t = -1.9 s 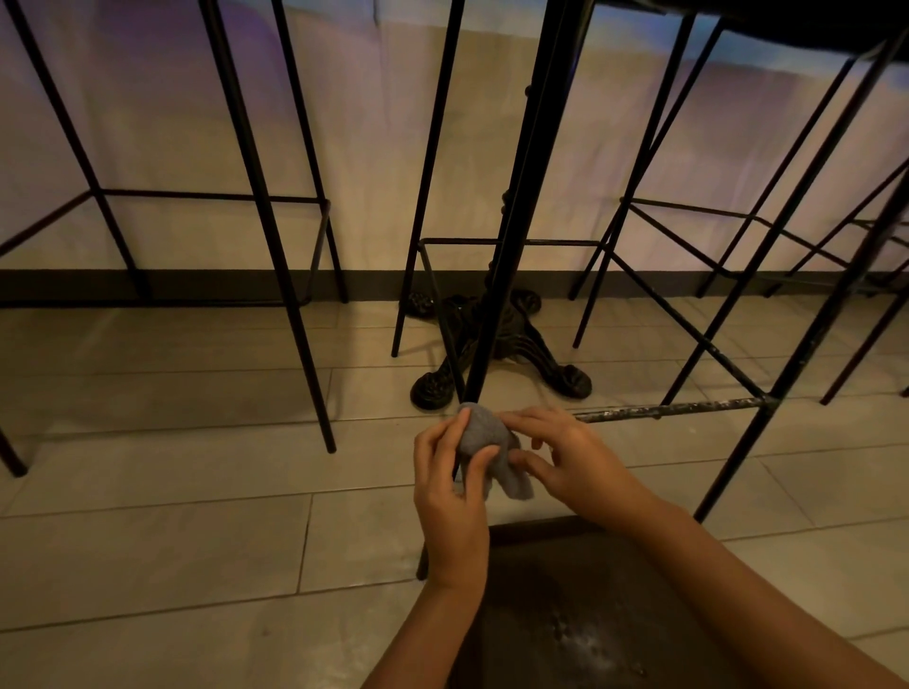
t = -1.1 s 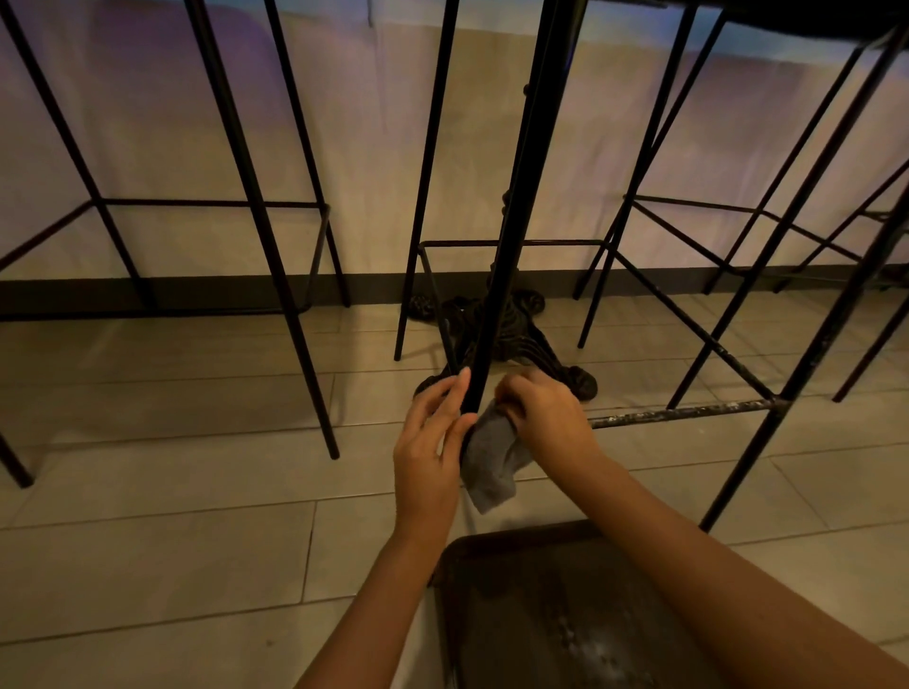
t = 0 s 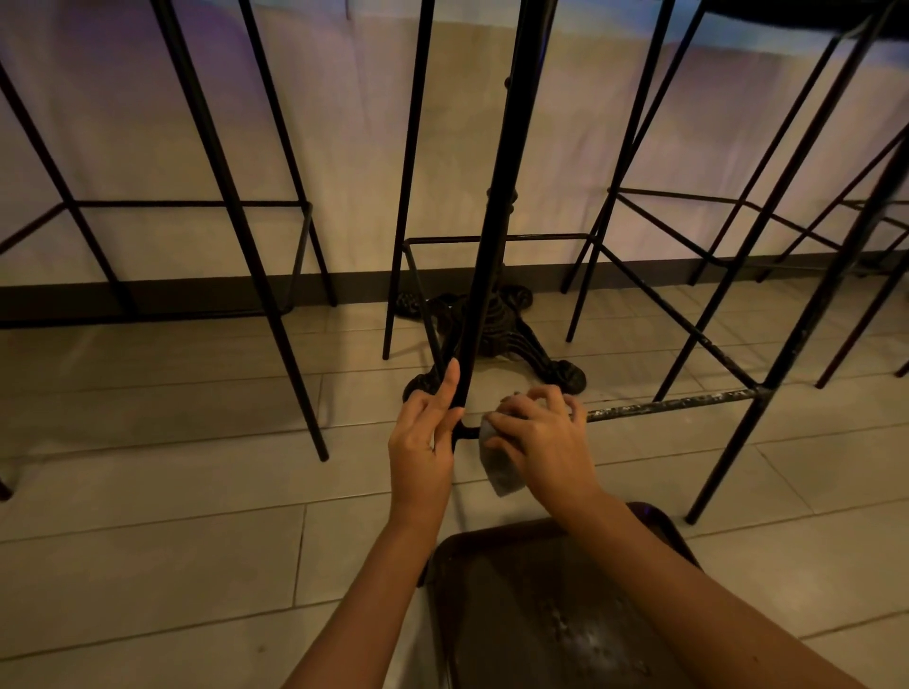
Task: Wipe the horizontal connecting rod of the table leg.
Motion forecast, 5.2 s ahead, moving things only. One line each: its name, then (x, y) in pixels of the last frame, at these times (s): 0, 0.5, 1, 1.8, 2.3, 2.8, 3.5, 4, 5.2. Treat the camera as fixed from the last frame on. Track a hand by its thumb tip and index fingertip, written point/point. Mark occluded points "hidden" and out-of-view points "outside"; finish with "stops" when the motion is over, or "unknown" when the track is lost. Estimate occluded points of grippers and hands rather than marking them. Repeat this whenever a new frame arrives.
grey cleaning cloth: (498, 457) (561, 447) (566, 448) (583, 443) (635, 436) (633, 434) (654, 431) (643, 431) (683, 426)
left hand: (456, 408)/(440, 358) (451, 410)/(440, 358) (546, 433)/(534, 388) (528, 424)/(528, 410) (529, 425)/(529, 412) (579, 417)/(575, 407) (596, 415)/(592, 405) stops
right hand: (493, 449)/(491, 429) (558, 438)/(547, 411) (559, 437)/(547, 402) (575, 429)/(567, 409) (633, 423)/(623, 396) (636, 425)/(623, 397) (657, 425)/(642, 395) (645, 425)/(633, 396) (685, 423)/(672, 394)

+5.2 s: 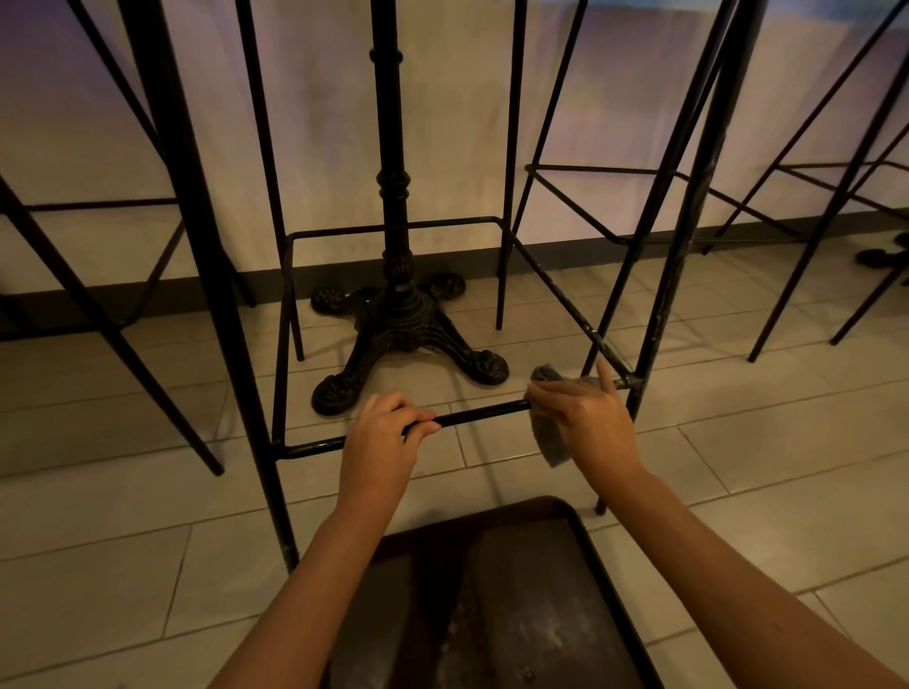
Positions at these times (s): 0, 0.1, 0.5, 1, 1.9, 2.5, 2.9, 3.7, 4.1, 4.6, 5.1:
grey cleaning cloth: (547, 423) (534, 426) (560, 419) (567, 419) (603, 411) (599, 417) (601, 415) (616, 416) (630, 415) (634, 384) (578, 321)
left hand: (438, 422)/(437, 414) (441, 418)/(440, 412) (493, 408)/(490, 400) (525, 399)/(522, 389) (522, 400)/(518, 392) (522, 398)/(520, 390) (523, 398)/(522, 394) (580, 395)/(575, 377) (607, 380)/(603, 346) (618, 349)/(616, 318) (570, 296)/(567, 279)
right hand: (553, 420)/(534, 391) (540, 421)/(522, 394) (573, 429)/(549, 387) (583, 444)/(560, 394) (605, 402)/(588, 374) (598, 397)/(585, 361) (601, 391)/(587, 354) (622, 453)/(601, 404) (626, 398)/(616, 380) (639, 344)/(618, 319) (675, 309)/(664, 288)

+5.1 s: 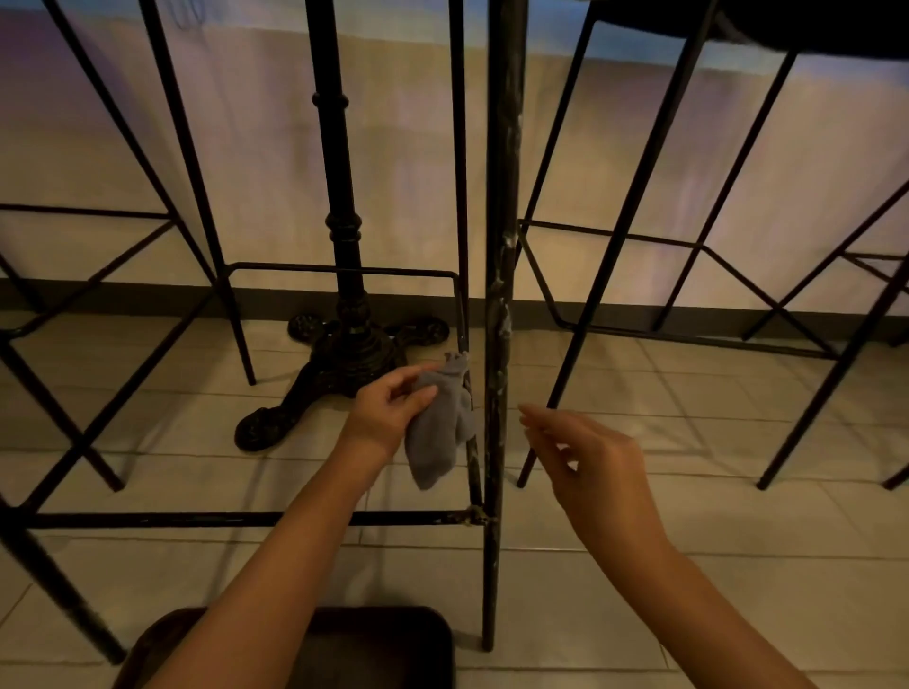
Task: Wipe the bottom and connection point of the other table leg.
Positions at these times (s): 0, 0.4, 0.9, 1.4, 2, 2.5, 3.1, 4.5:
grey cleaning cloth: (439, 422) (469, 358) (464, 361) (469, 367) (473, 379) (474, 373) (473, 380) (477, 408)
left hand: (432, 390)/(440, 368) (452, 339)/(453, 320) (465, 342)/(455, 320) (479, 343)/(469, 323) (479, 358)/(469, 338) (479, 350)/(466, 334) (480, 356)/(469, 344) (484, 382)/(470, 368)
right hand: (530, 439)/(519, 409) (519, 385)/(512, 352) (508, 359)/(508, 325) (496, 358)/(492, 327) (474, 341)/(463, 327) (479, 328)/(460, 309) (469, 328)/(456, 321) (467, 340)/(452, 324)

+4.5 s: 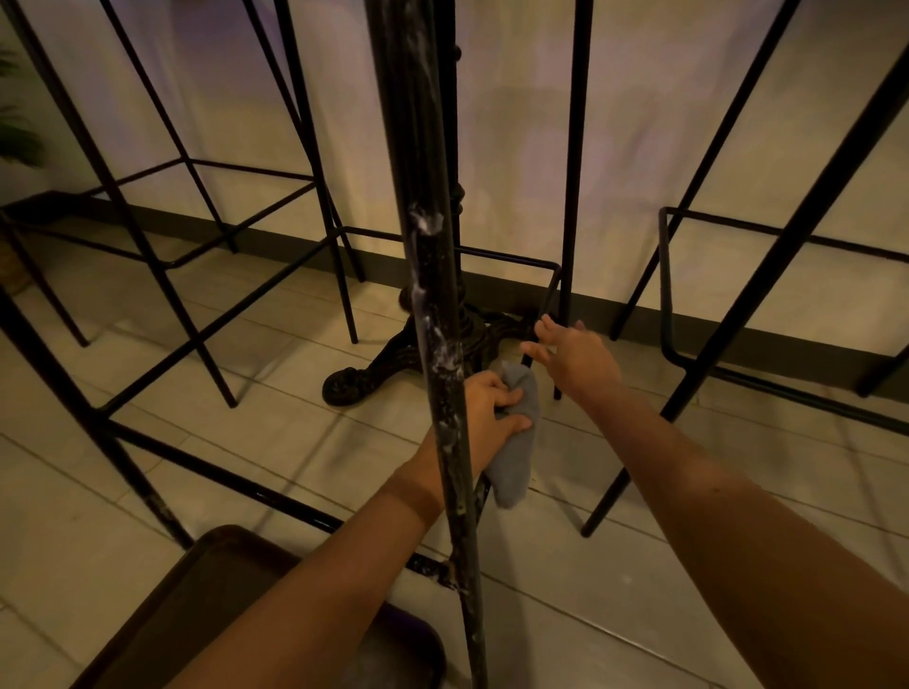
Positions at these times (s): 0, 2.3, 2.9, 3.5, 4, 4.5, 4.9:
grey cleaning cloth: (514, 438) hidden (500, 489) (494, 511) (498, 509) (464, 542) (444, 569)
right hand: (538, 350)/(527, 327) (496, 391)/(517, 349) (495, 397)/(516, 357) (500, 412)/(514, 377) (499, 419)/(513, 378) stops

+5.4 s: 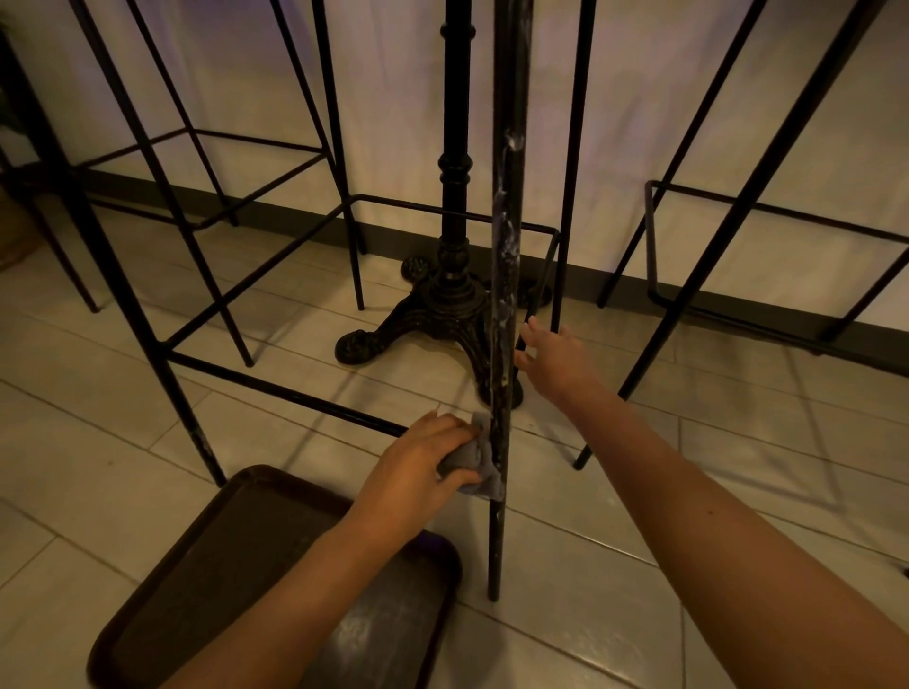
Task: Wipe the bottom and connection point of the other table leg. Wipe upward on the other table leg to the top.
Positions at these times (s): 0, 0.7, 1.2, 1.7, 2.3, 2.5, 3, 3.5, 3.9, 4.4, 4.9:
grey cleaning cloth: (473, 457) (472, 449) (479, 465) (478, 460) (469, 476) (478, 527) (475, 426) (516, 362) (512, 216) outside outside
left hand: (481, 469)/(483, 432) (472, 474)/(474, 453) (484, 469)/(488, 408) (471, 471)/(482, 444) (485, 510)/(499, 486) (476, 534)/(490, 509) (455, 412)/(455, 387) (520, 330)/(511, 264) (533, 226)/(481, 195) outside (482, 40)/outside
right hand: (510, 348)/(517, 321) (496, 382)/(502, 341) (497, 383)/(502, 344) (496, 383)/(501, 348) (498, 395)/(501, 358) (504, 399)/(510, 359) (550, 349)/(543, 351) (523, 352)/(523, 346) (547, 53)/(528, 27) outside outside

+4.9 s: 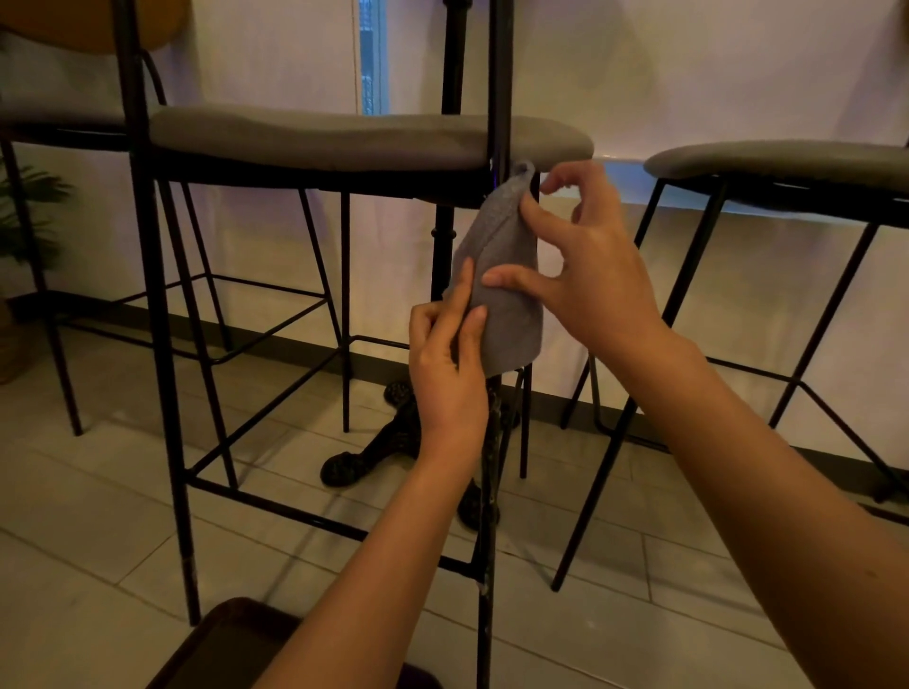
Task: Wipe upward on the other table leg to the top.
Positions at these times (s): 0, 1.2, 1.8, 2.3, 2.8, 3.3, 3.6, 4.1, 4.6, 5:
grey cleaning cloth: (500, 277) (478, 276) (476, 280) (473, 284) (473, 295) (471, 302) (473, 357) (473, 363) (476, 371) (473, 378)
left hand: (480, 308)/(452, 257) (493, 136)/(499, 84) (506, 124)/(501, 56) (500, 129)/(496, 62) (505, 136)/(497, 60) (507, 154)/(494, 80) (507, 161)/(494, 91) (508, 195)/(494, 125) (502, 247)/(490, 173) (499, 254)/(493, 178)
right hand: (485, 264)/(515, 196) (476, 241)/(502, 154) (472, 247)/(499, 167) (476, 253)/(498, 174) (477, 259)/(499, 181) (475, 266)/(501, 190) (480, 330)/(497, 261) (477, 340)/(503, 268) stops

